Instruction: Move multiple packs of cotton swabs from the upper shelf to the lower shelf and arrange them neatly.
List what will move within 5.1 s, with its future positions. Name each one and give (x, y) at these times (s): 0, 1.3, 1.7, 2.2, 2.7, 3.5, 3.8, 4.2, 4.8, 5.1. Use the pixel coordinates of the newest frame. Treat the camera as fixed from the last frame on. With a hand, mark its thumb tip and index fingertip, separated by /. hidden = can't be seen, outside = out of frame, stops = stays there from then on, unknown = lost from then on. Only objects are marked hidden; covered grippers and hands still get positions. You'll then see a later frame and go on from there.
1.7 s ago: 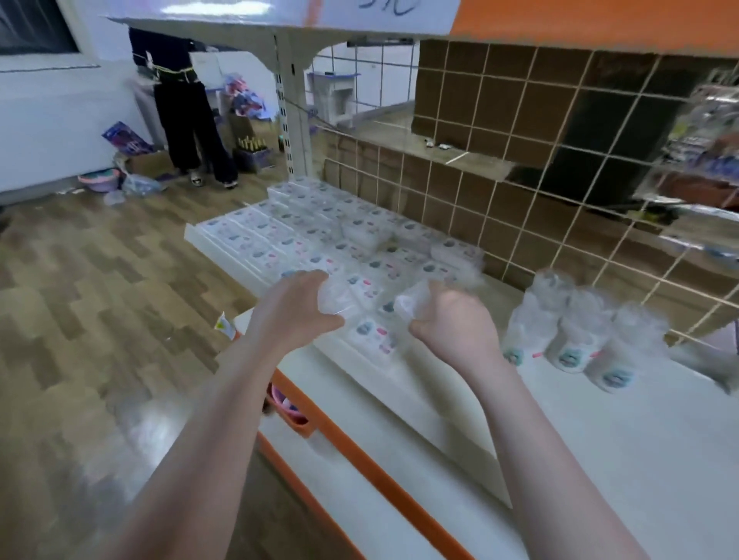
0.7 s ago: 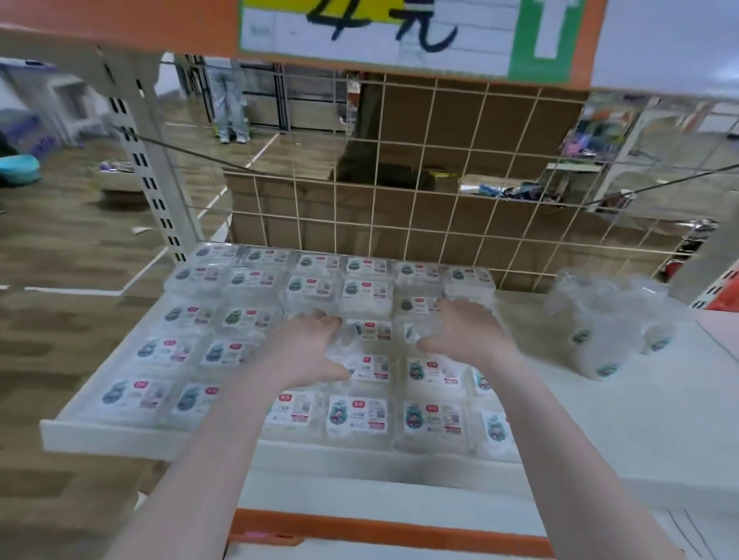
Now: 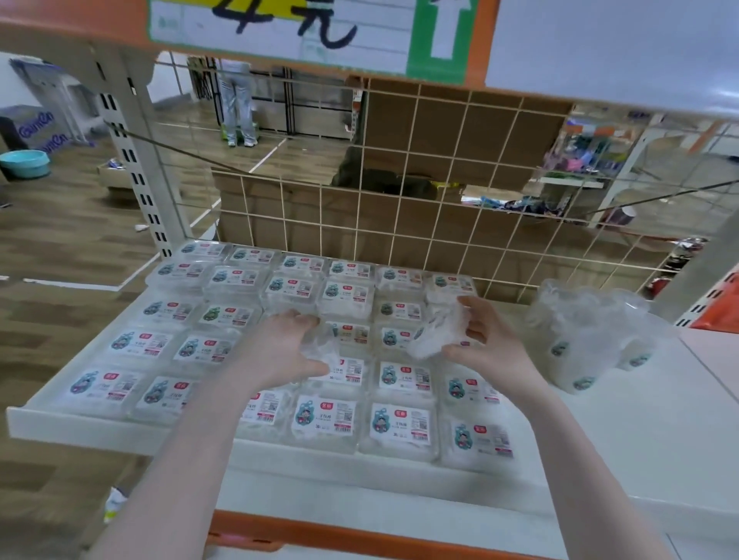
clear rectangular swab box: (440, 329) (403, 305) stops
clear rectangular swab box: (320, 343) (327, 361) (327, 359) (367, 352) (388, 360) (376, 353) (366, 371) (359, 366) (371, 372) (397, 364)
left hand: (332, 363)/(324, 310) (340, 371)/(334, 316) (341, 371)/(336, 318) (378, 370)/(373, 313) (394, 385)/(399, 333) (390, 362)/(387, 327) (390, 364)/(390, 325) (385, 376)/(376, 332) (366, 386)/(390, 345) (397, 382)/(404, 335)
right hand: (440, 348)/(453, 296) (413, 321)/(412, 287) (411, 315)/(409, 289) (452, 343)/(459, 316) (464, 369)/(466, 351) (462, 377)/(465, 357) (462, 365)/(465, 345) (463, 363)/(464, 341) (468, 361)/(467, 343) (513, 381)/(513, 368)

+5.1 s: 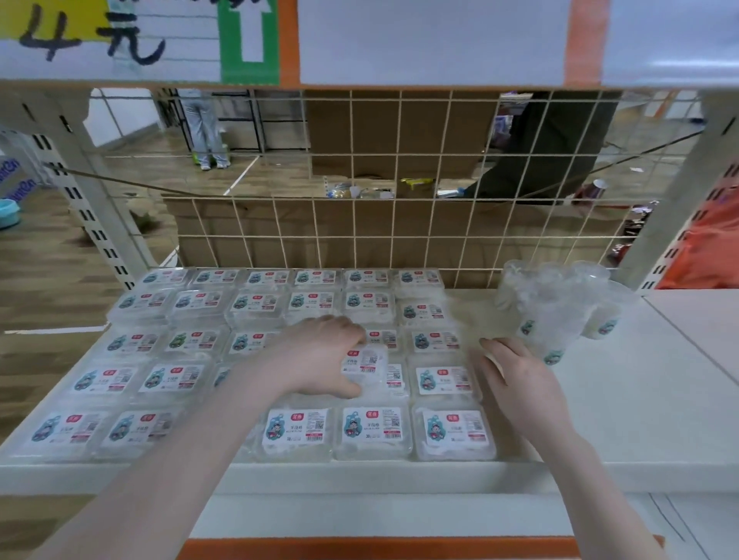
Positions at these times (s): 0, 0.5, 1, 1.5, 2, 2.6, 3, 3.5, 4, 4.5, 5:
clear rectangular swab box: (363, 365) (435, 327) (441, 309) (436, 299) (436, 300) (426, 309) hidden hidden hidden hidden hidden
left hand: (366, 382)/(370, 334) (449, 353)/(432, 310) (445, 330)/(428, 311) (444, 316)/(431, 289) (445, 313)/(433, 288) (472, 375)/(467, 338) (715, 434)/(699, 362) outside outside outside outside
right hand: (484, 365)/(483, 353) (516, 387)/(516, 380) (511, 391)/(515, 384) (515, 394)/(516, 387) (515, 396)/(515, 391) (660, 484)/(680, 465) outside outside outside outside outside

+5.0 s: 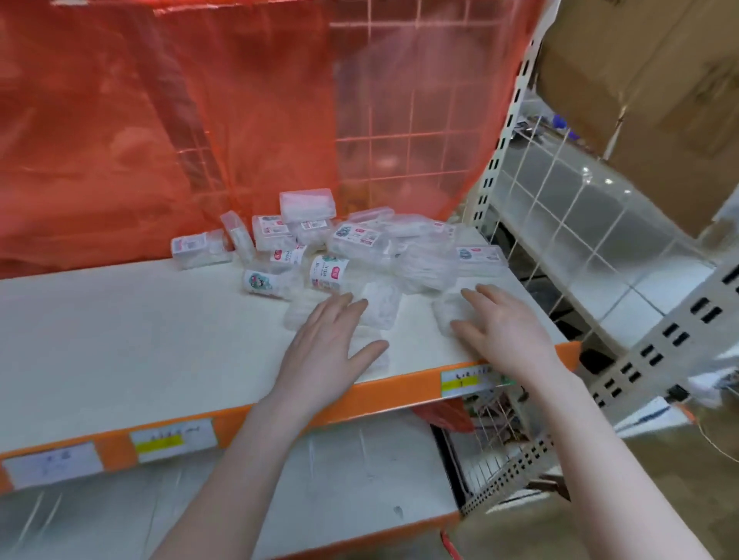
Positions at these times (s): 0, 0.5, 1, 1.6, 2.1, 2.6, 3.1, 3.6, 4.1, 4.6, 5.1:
clear rectangular swab box: (368, 350) (360, 352) (346, 348) (271, 375) (5, 519) outside outside outside outside outside outside
clear rectangular swab box: (455, 313) (455, 314) (451, 315) (402, 346) (161, 436) outside outside outside outside outside outside
left hand: (388, 334)/(368, 289) (383, 362)/(370, 311) (371, 367)/(357, 310) (298, 399)/(278, 343) outside/(7, 458) outside outside outside outside outside outside
right hand: (452, 316)/(464, 281) (460, 327)/(459, 291) (456, 330)/(460, 299) (407, 361)/(405, 310) (170, 454)/(170, 386) outside outside outside outside outside outside

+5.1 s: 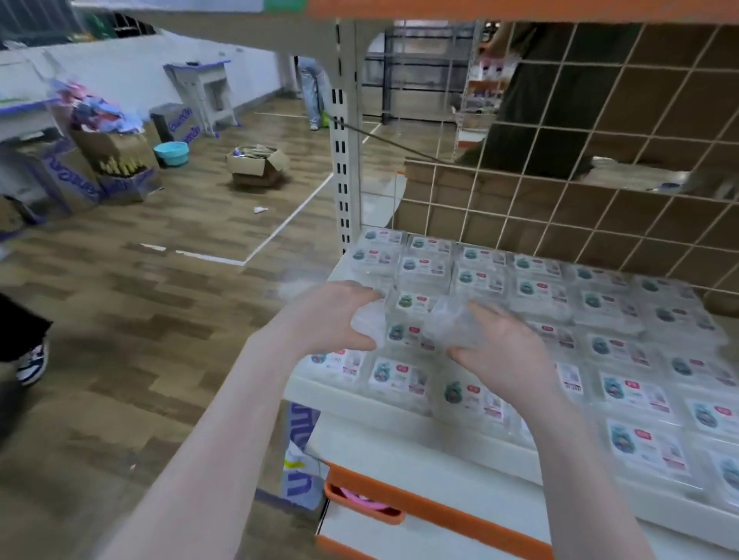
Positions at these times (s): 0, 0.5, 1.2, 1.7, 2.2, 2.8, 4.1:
clear rectangular swab box: (367, 321) (369, 318) (358, 299) (369, 296) (362, 297) (361, 299) (371, 286)
left hand: (377, 339)/(383, 288) (381, 345)/(383, 308) (370, 282)/(386, 275) (373, 295)/(385, 264) (360, 301)/(349, 291) (366, 318)/(366, 279) (360, 286)/(376, 269)

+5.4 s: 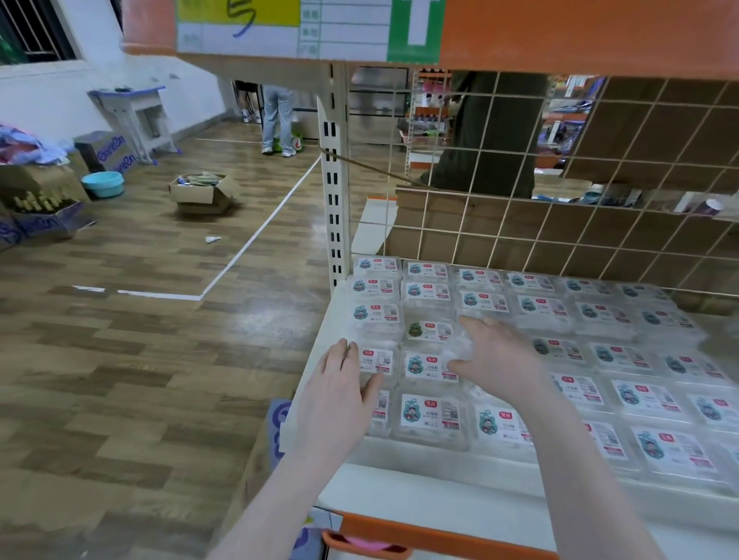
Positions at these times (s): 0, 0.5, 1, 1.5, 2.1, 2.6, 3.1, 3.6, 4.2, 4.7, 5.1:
clear rectangular swab box: (461, 348) (449, 318) (480, 345) (465, 350) (434, 324) (431, 322) (432, 325) (432, 325) (432, 325) hidden hidden
left hand: (379, 378)/(353, 348) (374, 367)/(353, 332) (371, 369)/(351, 334) (371, 367)/(352, 335) (370, 366)/(352, 334) (371, 366)/(353, 334) (370, 367)/(348, 340) (382, 416)/(363, 368) outside/(719, 500) outside outside
right hand: (445, 353)/(454, 310) (435, 328)/(441, 282) (482, 361)/(496, 307) (472, 369)/(472, 323) (449, 333)/(439, 305) (446, 329)/(435, 304) (449, 334)/(444, 311) (516, 464)/(544, 442) outside unknown

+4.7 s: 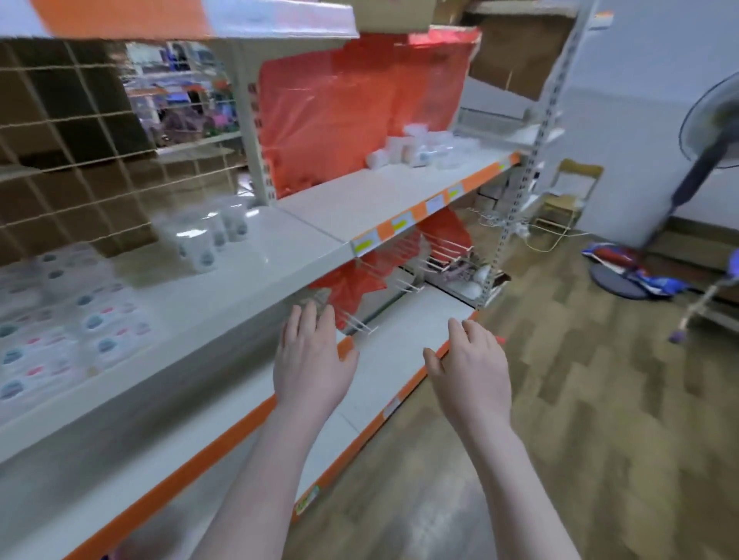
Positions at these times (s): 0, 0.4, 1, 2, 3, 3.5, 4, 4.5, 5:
left hand: (356, 334)/(327, 290) (413, 259)/(392, 231) (440, 184)/(424, 169) (440, 157)/(421, 147) (431, 155)/(412, 147) (429, 157)/(415, 142) (427, 160)/(417, 147) (434, 159)/(420, 150) (435, 149)/(422, 142)
right hand: (428, 364)/(449, 344) (465, 273)/(480, 266) (490, 186)/(497, 179) (471, 148)/(469, 139) (440, 141)/(437, 137) (449, 140)/(441, 128) (460, 141)/(452, 129) stops

